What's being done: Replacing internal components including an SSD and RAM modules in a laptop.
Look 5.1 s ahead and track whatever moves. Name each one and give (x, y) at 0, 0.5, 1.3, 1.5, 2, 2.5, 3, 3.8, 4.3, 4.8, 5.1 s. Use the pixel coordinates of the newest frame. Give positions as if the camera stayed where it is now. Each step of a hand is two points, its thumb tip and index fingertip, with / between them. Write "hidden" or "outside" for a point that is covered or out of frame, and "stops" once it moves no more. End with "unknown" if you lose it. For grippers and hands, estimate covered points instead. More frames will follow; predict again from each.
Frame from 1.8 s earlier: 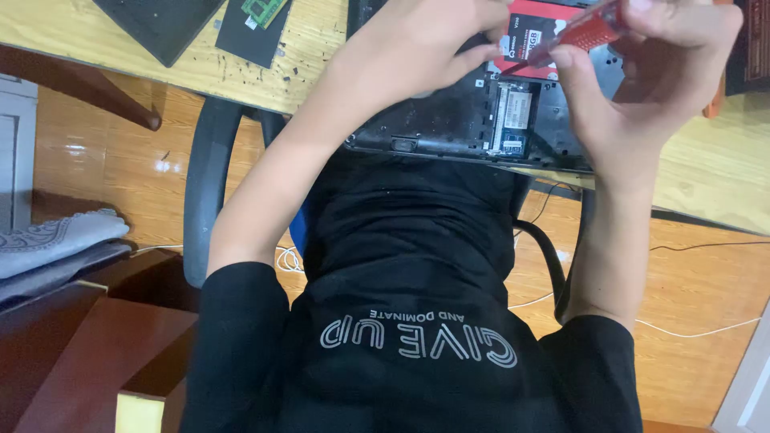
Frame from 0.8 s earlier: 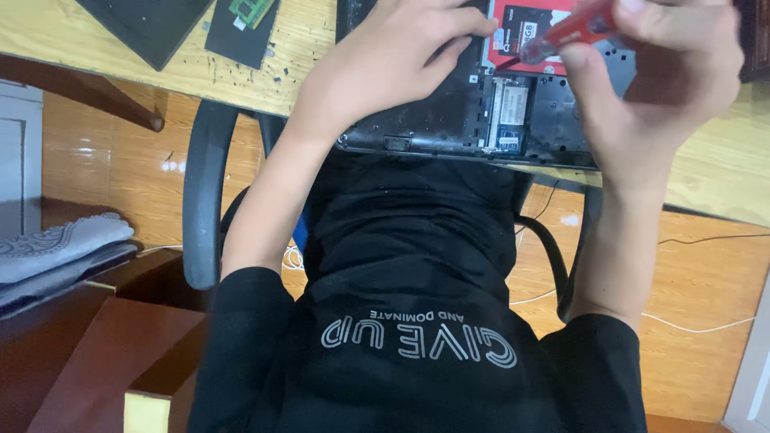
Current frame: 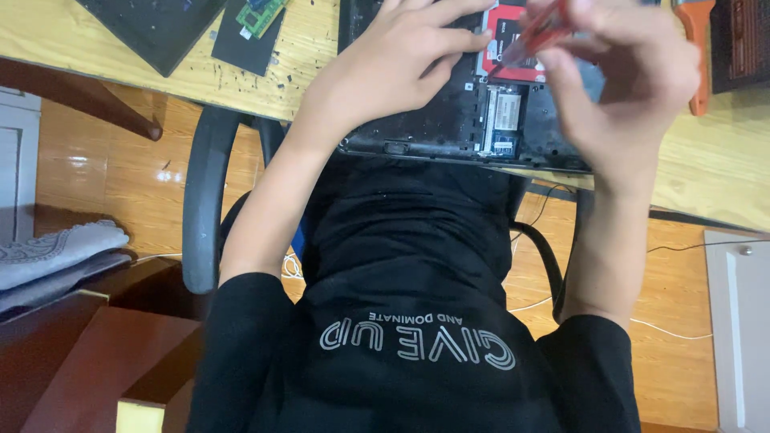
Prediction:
red-handled screwdriver: (534, 36) (543, 32) (554, 33) (529, 35) (537, 34) (562, 30) (502, 64) (496, 70) (500, 67) stops
left hand: (441, 59)/(483, 38) (442, 53)/(484, 31) (439, 55)/(460, 45) (441, 50)/(453, 47) (442, 57)/(454, 48) (455, 65)/(454, 53) (423, 46)/(423, 32) (423, 62)/(417, 53) (425, 64)/(417, 55) (426, 62)/(419, 52) (424, 59)/(421, 47)
right hand: (552, 61)/(581, 26) (571, 54)/(601, 17) (563, 56)/(618, 22) (536, 56)/(581, 20) (542, 52)/(596, 20) (568, 45)/(641, 19) (519, 78)/(540, 69) outside outside outside outside

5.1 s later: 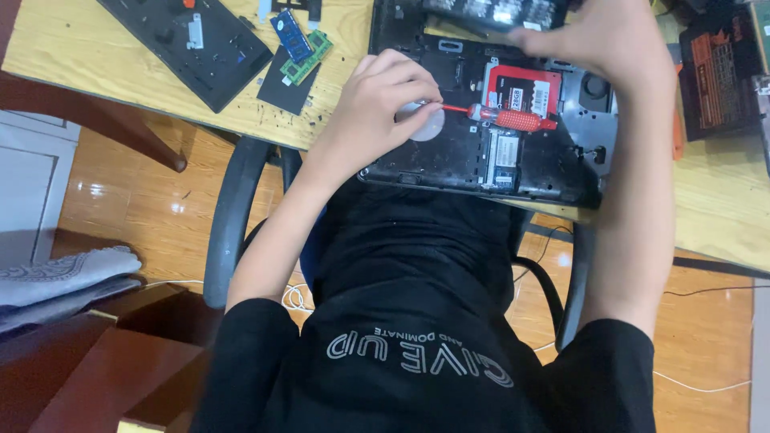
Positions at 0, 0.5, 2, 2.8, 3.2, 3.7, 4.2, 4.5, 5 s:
red-handled screwdriver: (502, 118) (530, 128) (514, 128) stops
black screwdriver bit tray: (496, 11) (517, 78) (520, 73) (503, 72) (510, 71) (521, 68) (520, 77) (503, 68) (513, 60)
silver precision screwdriver: hidden (517, 53) (517, 53) (504, 48) (516, 49) (528, 40) (492, 101) (492, 101) (468, 108)
left hand: (435, 112)/(432, 103) (445, 108)/(443, 96) (469, 69)/(466, 65) (483, 54)/(484, 51) (477, 47)/(473, 42) (482, 30)/(477, 32) (486, 52)/(488, 55) (465, 87)/(460, 80) (453, 120)/(452, 113)
right hand: (518, 49)/(545, 10) (530, 112)/(547, 64) (575, 55)/(573, 51) (517, 63)/(522, 53) (523, 67)/(563, 56) (532, 63)/(565, 60) (504, 67)/(523, 51) (498, 82)/(510, 79) (477, 111)/(480, 104)

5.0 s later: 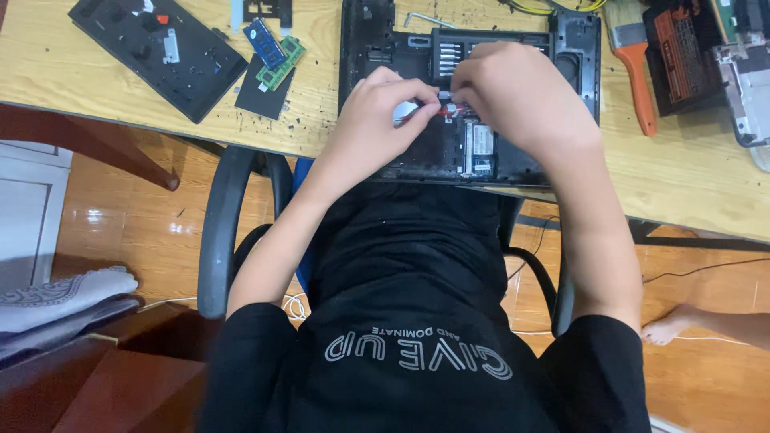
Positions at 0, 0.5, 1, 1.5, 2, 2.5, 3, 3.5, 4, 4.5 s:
silver precision screwdriver: (448, 95) (477, 48) (465, 51) (460, 52) (470, 59) (470, 61) (458, 50) (453, 77) (475, 67) (514, 51)
left hand: (436, 109)/(434, 102) (433, 92)/(430, 83) (433, 96)/(429, 86) (436, 96)/(434, 84) (438, 69)/(439, 52) (443, 69)/(449, 69) (423, 40)/(432, 35) (412, 35)/(424, 36) (420, 43)/(432, 40) (436, 64)/(441, 45)
right hand: (459, 98)/(461, 91) (470, 73)/(475, 50) (460, 66)/(471, 47) (462, 68)/(479, 54) (450, 73)/(461, 58) (461, 65)/(451, 51) (456, 66)/(443, 24) (464, 95)/(450, 77) (484, 74)/(474, 59) (555, 37)/(516, 44)

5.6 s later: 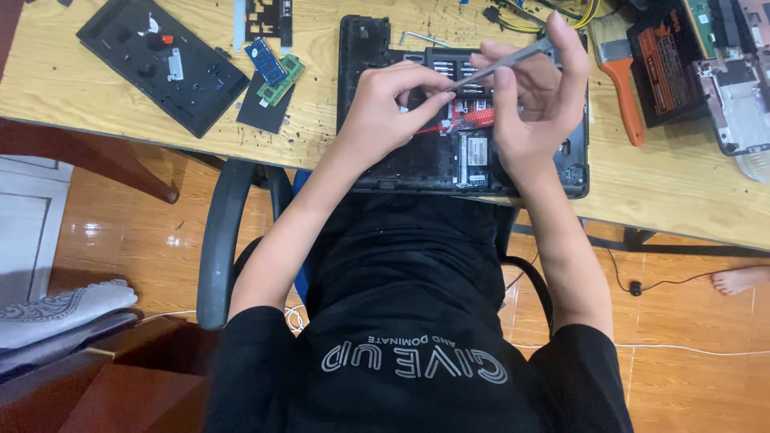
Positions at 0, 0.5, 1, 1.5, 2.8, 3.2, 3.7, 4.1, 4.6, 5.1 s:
black screwdriver bit tray: (474, 72) (474, 72) (462, 78) (400, 70) (373, 63) stops
silver precision screwdriver: (508, 61) (541, 54) (568, 58) (536, 71) (478, 40) (484, 28) (484, 30) (480, 32) (473, 32) (471, 34)
left hand: (448, 99)/(451, 82) (448, 97)/(450, 62) (424, 113)/(412, 76) (450, 146)/(441, 113) (460, 130)/(456, 92) stops
right hand: (503, 68)/(557, 21) (538, 57)/(600, 21) (563, 59)/(622, 28) (550, 63)/(599, 33) (487, 24)/(502, 12) (485, 28)/outside (483, 29)/outside (482, 28)/outside (482, 26)/(485, 4) (476, 24)/(484, 5)

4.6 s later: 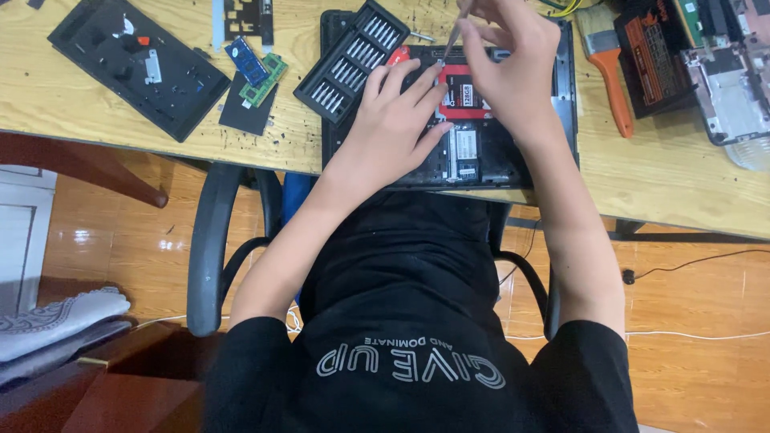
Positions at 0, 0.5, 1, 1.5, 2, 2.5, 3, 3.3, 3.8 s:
silver precision screwdriver: (458, 25) (455, 28) (462, 31) (463, 29) (456, 30) (456, 44) stops
right hand: (467, 19)/outside (461, 16)/outside (466, 20)/(480, 8) (461, 22)/(476, 2) (457, 33)/(462, 5) (464, 30)/(476, 15) (472, 26)/(472, 10) (465, 23)/(474, 12) (470, 29)/(472, 19)

